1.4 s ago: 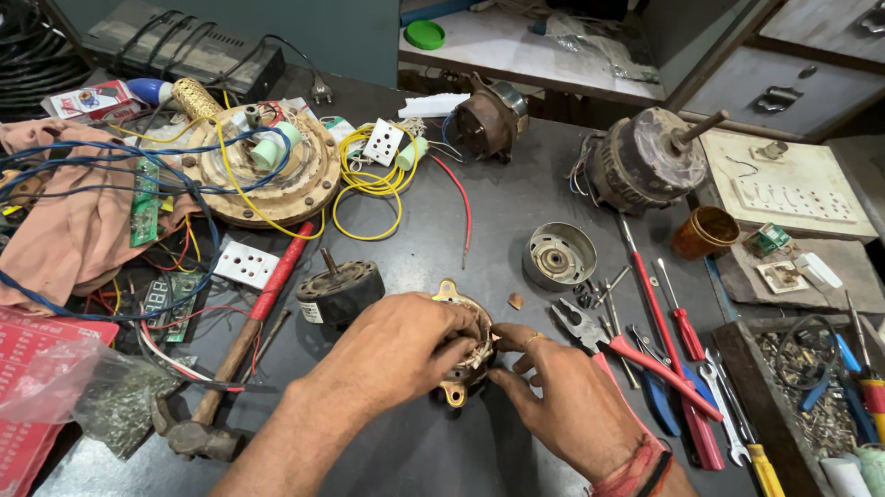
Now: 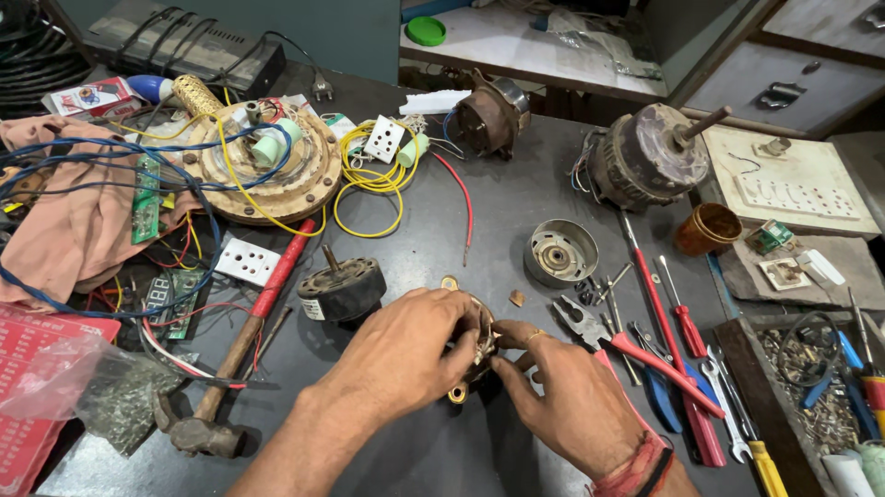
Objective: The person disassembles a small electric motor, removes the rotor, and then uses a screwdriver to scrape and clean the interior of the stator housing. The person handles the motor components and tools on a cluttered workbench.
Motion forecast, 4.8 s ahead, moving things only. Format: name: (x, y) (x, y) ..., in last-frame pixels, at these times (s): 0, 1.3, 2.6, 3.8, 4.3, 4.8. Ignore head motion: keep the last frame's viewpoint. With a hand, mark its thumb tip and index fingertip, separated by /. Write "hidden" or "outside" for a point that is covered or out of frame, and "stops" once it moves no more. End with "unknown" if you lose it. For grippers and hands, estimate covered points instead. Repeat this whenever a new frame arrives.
left hand: (470, 338)/(471, 330) (462, 366)/(463, 345) (445, 371)/(453, 302) (464, 345)/(465, 336) (470, 333)/(462, 327) (458, 327)/(471, 317)
right hand: (491, 366)/(495, 325) (483, 371)/(479, 342) (485, 374)/(503, 347) (491, 361)/(488, 326) (488, 364)/(486, 336) (488, 361)/(486, 335)

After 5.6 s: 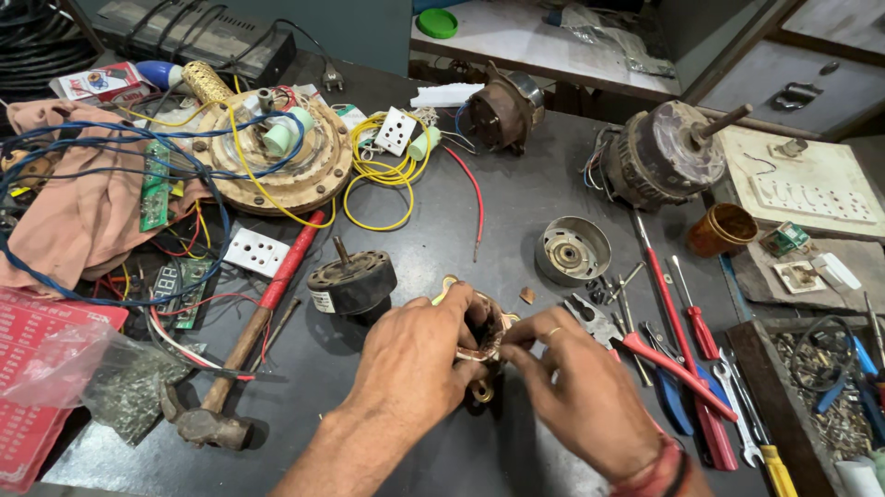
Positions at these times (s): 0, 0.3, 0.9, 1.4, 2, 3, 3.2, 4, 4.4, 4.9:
left hand: (479, 370)/(477, 321) (481, 371)/(475, 325) (491, 368)/(486, 324) (496, 350)/(497, 328) (497, 347)/(501, 326) (498, 341)/(499, 327) (486, 338)/(486, 323) (485, 330)/(484, 326) (494, 353)/(497, 331) (490, 345)/(489, 334)
right hand: (509, 356)/(509, 337) (516, 354)/(526, 331) (520, 352)/(516, 316) (510, 354)/(515, 307) (508, 361)/(519, 307) (507, 362)/(516, 334) (513, 356)/(511, 327) (505, 358)/(504, 333) (510, 359)/(503, 333) (511, 361)/(511, 336)

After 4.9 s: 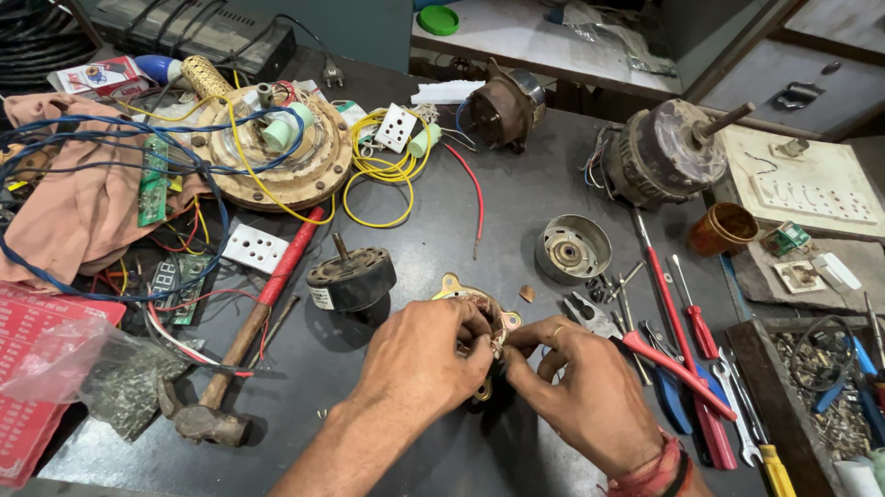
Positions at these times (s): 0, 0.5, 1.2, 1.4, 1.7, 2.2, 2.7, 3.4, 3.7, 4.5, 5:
small red-handled screwdriver: (694, 308) (694, 308) (694, 308) (694, 308) (694, 308) (694, 308) (694, 308) (694, 308) (694, 308) (694, 308) (712, 274)
left hand: (487, 343)/(485, 332) (487, 352)/(486, 310) (483, 358)/(479, 315) (479, 358)/(478, 314) (480, 358)/(477, 313) (479, 364)/(476, 316) (483, 360)/(478, 319) (486, 346)/(486, 334) (486, 372)/(485, 324) (489, 365)/(481, 317) (496, 358)/(493, 316)
right hand: (507, 359)/(508, 334) (500, 359)/(506, 335) (510, 380)/(510, 354) (525, 364)/(520, 338) (502, 370)/(497, 336) (509, 369)/(503, 347) (565, 330)/(562, 315) (516, 362)/(520, 329) (651, 317)/(659, 310) (736, 339)/(748, 331) (705, 300)/(709, 296)

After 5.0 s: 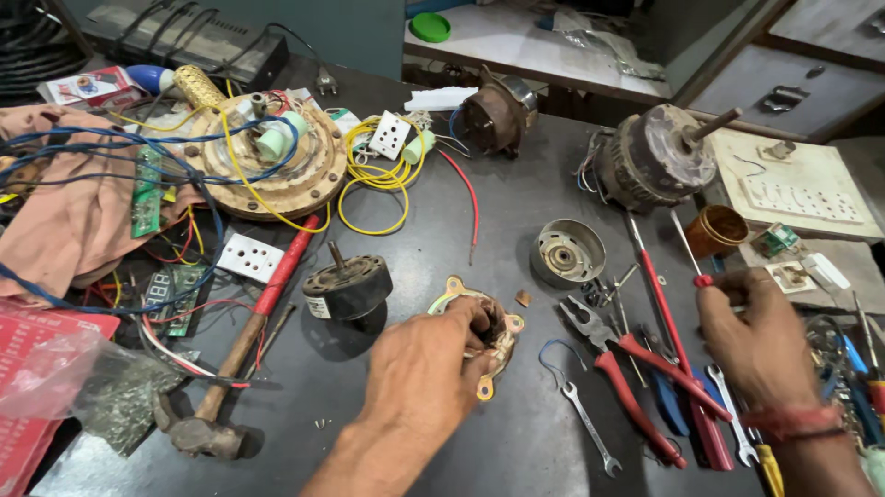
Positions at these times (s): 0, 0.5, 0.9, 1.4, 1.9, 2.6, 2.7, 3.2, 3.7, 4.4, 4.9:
small red-handled screwdriver: (701, 276) (575, 356) (550, 393) (548, 391) (547, 389) (546, 381) (542, 386) (556, 369) (527, 333) (538, 332) (536, 334)
left hand: (490, 363)/(487, 322) (499, 344)/(489, 328) (484, 335)/(480, 328) (488, 337)/(482, 329) (494, 349)/(483, 329) (496, 346)/(478, 320) (497, 343)/(477, 317) (494, 348)/(490, 313) (476, 312)/(481, 307) (508, 324)/(495, 315) (492, 324)/(484, 318)
right hand: (695, 302)/(699, 297) (553, 369)/(558, 340) (531, 401)/(528, 346) (531, 399)/(529, 352) (532, 397)/(528, 350) (532, 381)/(538, 331) (531, 388)/(533, 339) (535, 372)/(543, 356) (496, 337)/(512, 329) (514, 336)/(511, 339) (514, 337)/(519, 339)

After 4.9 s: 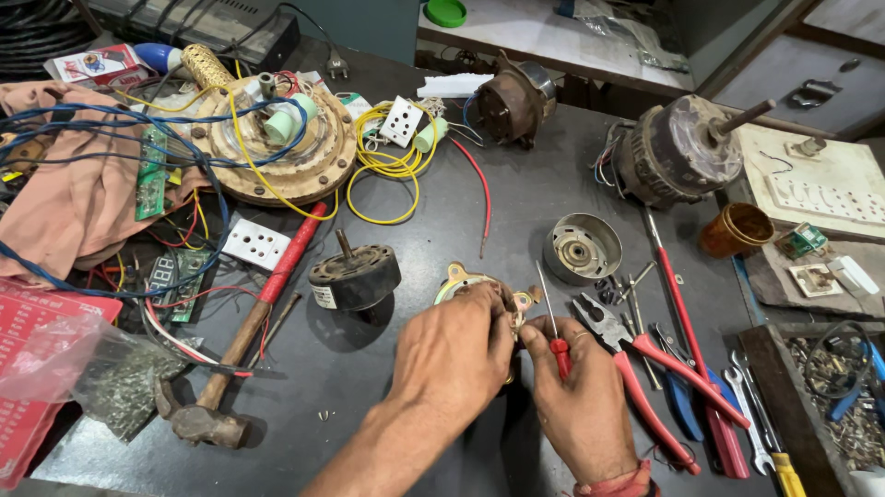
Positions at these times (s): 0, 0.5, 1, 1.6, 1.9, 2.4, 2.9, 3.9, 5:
small red-handled screwdriver: (556, 331) (556, 337) (551, 348) (550, 329) (553, 321) (533, 323) (561, 326) stops
left hand: (506, 318)/(498, 311) (501, 304)/(495, 299) (502, 310)/(494, 308) (505, 340)/(493, 308) (507, 342)/(496, 306) (502, 346)/(495, 300) (501, 324)/(494, 316) (475, 319)/(478, 309) (495, 325)/(497, 311)
right hand: (528, 332)/(531, 334) (518, 339)/(525, 324) (517, 351)/(525, 331) (528, 326)/(533, 323) (529, 323)/(538, 317) (516, 332)/(523, 318) (528, 330)/(529, 319) (531, 330)/(531, 316) (522, 323)/(524, 314)

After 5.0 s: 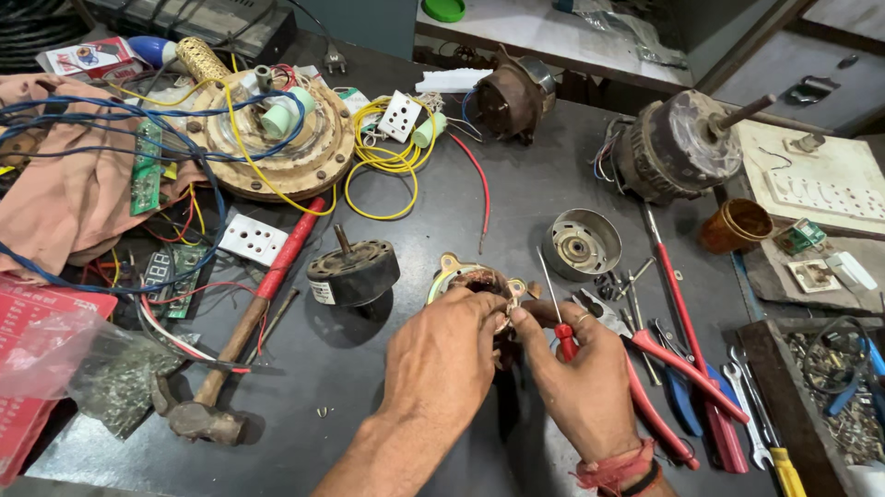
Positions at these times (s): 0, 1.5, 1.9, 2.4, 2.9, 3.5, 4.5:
motor stator housing with copper windings: (476, 309) (477, 311) (477, 310) (474, 310) (468, 312) (471, 316) (484, 332)
small red-handled screwdriver: (560, 319) (562, 325) (552, 329) (550, 331) (546, 331) (553, 329) (540, 331)
left hand: (497, 320)/(499, 306) (495, 309)/(487, 302) (494, 306)/(487, 303) (465, 300)/(461, 287) (459, 303)/(445, 291) (475, 324)/(475, 299) (481, 326)/(425, 255)
right hand: (523, 318)/(525, 310) (528, 326)/(524, 319) (520, 337)/(515, 318) (513, 339)/(509, 308) (501, 340)/(500, 312) (510, 338)/(508, 321) (525, 329)/(513, 318)

